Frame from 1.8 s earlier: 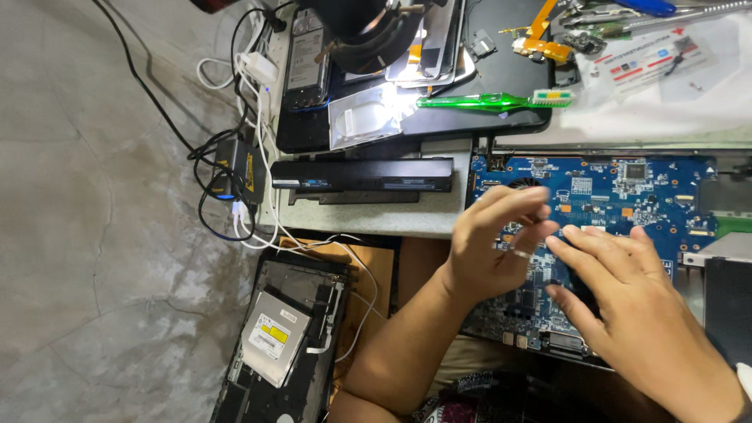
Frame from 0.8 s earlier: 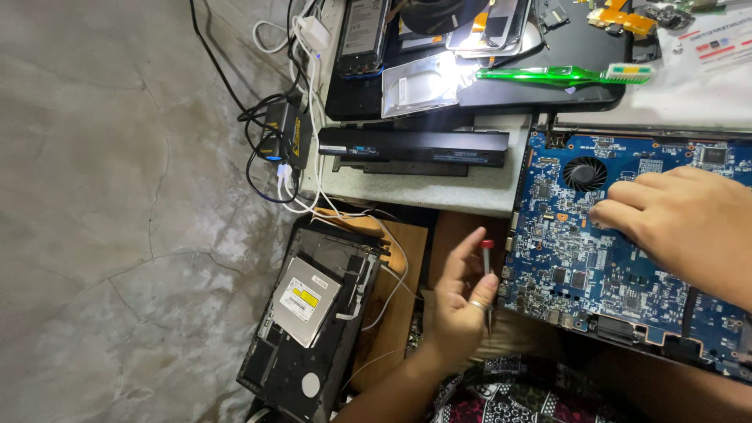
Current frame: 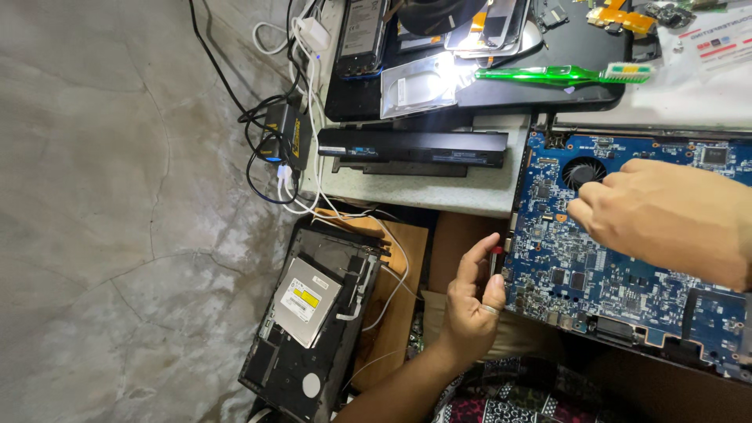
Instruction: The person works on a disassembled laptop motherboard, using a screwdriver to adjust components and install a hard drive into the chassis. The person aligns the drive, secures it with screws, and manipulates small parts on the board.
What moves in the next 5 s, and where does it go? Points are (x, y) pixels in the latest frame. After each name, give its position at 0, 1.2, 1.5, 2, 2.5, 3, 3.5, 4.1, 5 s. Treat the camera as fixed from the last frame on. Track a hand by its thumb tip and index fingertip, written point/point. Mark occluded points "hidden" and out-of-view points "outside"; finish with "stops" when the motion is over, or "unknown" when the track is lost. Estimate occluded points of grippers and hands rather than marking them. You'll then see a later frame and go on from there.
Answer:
red-capped precision screwdriver: (493, 273) (492, 268) (494, 269) (470, 251) (513, 246) (521, 243) (525, 243) (561, 249) (570, 245)
left hand: (501, 277)/(495, 237) (499, 277)/(493, 234) (500, 277)/(495, 234) (477, 259)/(457, 232) (521, 255)/(491, 238) (533, 249)/(509, 235) (557, 251)/(518, 237) (561, 256)/(555, 243) (570, 251)/(560, 233)
right hand: (632, 226)/(609, 208) (553, 254)/(544, 235) (561, 259)/(542, 238) (545, 261)/(538, 241) (548, 259)/(535, 241) (548, 259)/(541, 243) (550, 262)/(546, 243) stops

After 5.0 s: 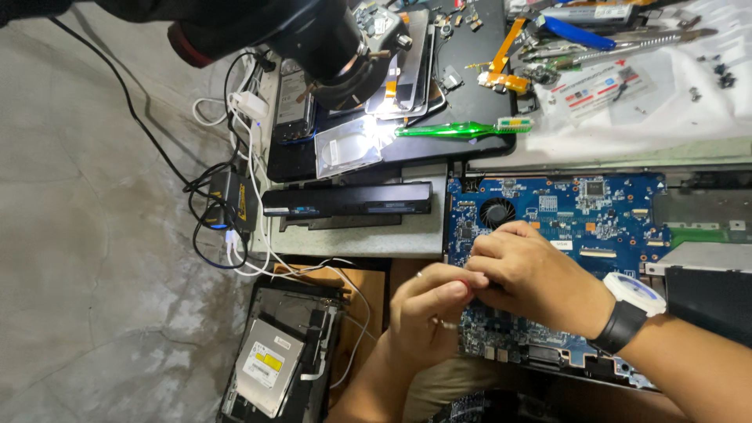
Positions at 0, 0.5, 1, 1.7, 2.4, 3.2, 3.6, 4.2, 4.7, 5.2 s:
red-capped precision screwdriver: (469, 286) (458, 280) (453, 273) (450, 276) (457, 281) (473, 291) (455, 290) (448, 289) (468, 296) (460, 277)
left hand: (474, 290)/(455, 276) (477, 290)/(453, 276) (459, 290)/(441, 271) (457, 284)/(439, 274) (463, 287)/(451, 273) (491, 305)/(465, 288) (474, 297)/(451, 288) (460, 290)/(445, 281) (472, 299)/(464, 290) (453, 279)/(452, 266)
right hand: (476, 297)/(473, 279) (476, 300)/(470, 277) (479, 291)/(469, 279) (477, 290)/(467, 277) (478, 293)/(466, 280) (481, 295)/(473, 282) (518, 347)/(501, 297) (496, 349)/(471, 300) (498, 356)/(474, 307) (480, 371)/(468, 301)

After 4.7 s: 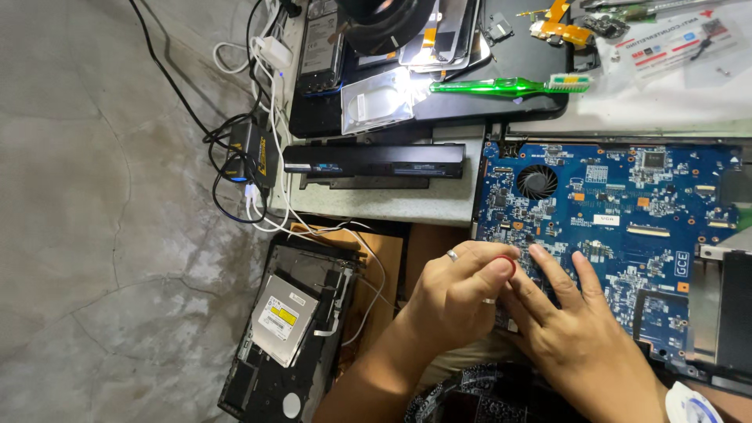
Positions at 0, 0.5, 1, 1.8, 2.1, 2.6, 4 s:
red-capped precision screwdriver: (506, 267) (497, 246) (481, 282) (478, 290) (513, 351) (515, 369) (256, 308)
left hand: (508, 270)/(506, 259) (487, 249)/(490, 234) (489, 276)/(499, 251) (488, 283)/(505, 260) (522, 326)/(535, 305) (536, 325)/(529, 328) (288, 308)/(253, 291)
right hand: (523, 330)/(501, 279) (505, 343)/(498, 273) (642, 371)/(676, 315) (656, 371)/(674, 319) (686, 384)/(671, 345) (699, 377)/(681, 350) (607, 387)/(603, 363)

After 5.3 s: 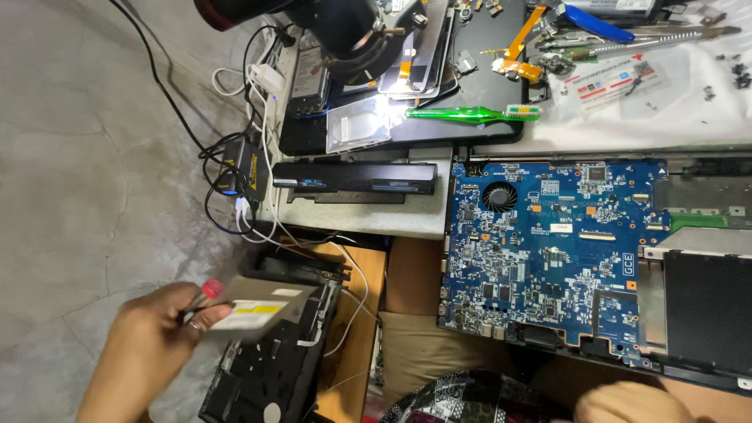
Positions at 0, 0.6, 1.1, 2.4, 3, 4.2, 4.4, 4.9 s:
red-capped precision screwdriver: (197, 301) (530, 304) (520, 270) (534, 208) (538, 257) (591, 275) (682, 422) (547, 333)
silver optical drive with yellow label: (253, 308) (612, 232) (648, 209) outside outside outside (738, 281) outside
left hand: (223, 312)/(213, 301) (536, 254)/(549, 249) (529, 237)/(542, 224) (580, 218)/(587, 199) (573, 263)/(571, 249) (663, 274)/(652, 240) (703, 368)/(739, 364) (558, 299)/(578, 280)
right hand: (579, 402)/(597, 397) (690, 268)/(689, 233) (702, 275)/(737, 245) outside outside outside outside outside

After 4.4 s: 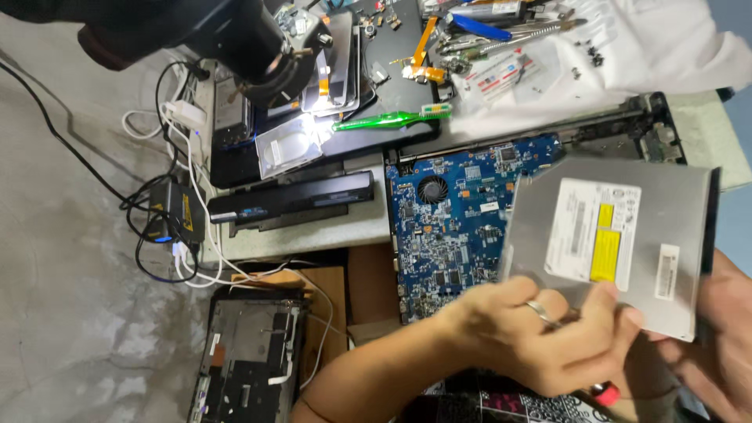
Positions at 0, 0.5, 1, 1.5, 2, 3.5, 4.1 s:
red-capped precision screwdriver: (582, 378) (473, 324) (478, 320) (477, 318) (479, 319) (512, 351) (513, 352)
silver optical drive with yellow label: (611, 244) (737, 250) (660, 251) (653, 257) (661, 255) (644, 255) (635, 258)
left hand: (590, 326)/(612, 317) (478, 290)/(488, 270) (476, 294)/(492, 277) (476, 294)/(491, 274) (478, 294)/(493, 275) (515, 324)/(524, 311) (516, 326)/(526, 311)
right hand: (675, 265)/(646, 240) (720, 281)/(712, 259) (709, 271)/(732, 237) (695, 280)/(701, 261) (695, 284)/(674, 297) (691, 272)/(717, 222) (685, 270)/(701, 250)

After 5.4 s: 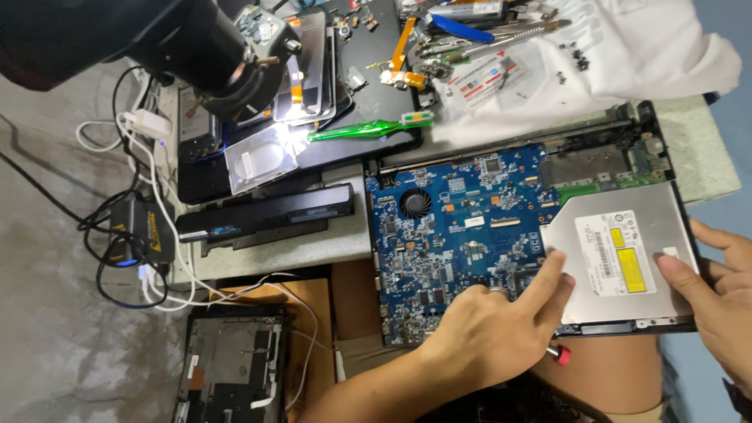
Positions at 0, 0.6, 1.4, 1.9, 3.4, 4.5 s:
red-capped precision screwdriver: (545, 347) (555, 356) (562, 351) (554, 352) stops
left hand: (537, 327)/(558, 282) (557, 329)/(579, 292) (555, 326)/(577, 288) (545, 327)/(570, 291) (543, 325)/(566, 289) (544, 324)/(558, 288)
right hand: (666, 264)/(687, 232) (660, 258)/(661, 213) (671, 266)/(681, 242) (689, 264)/(685, 254) (691, 245)/(679, 244) (634, 255)/(684, 239)

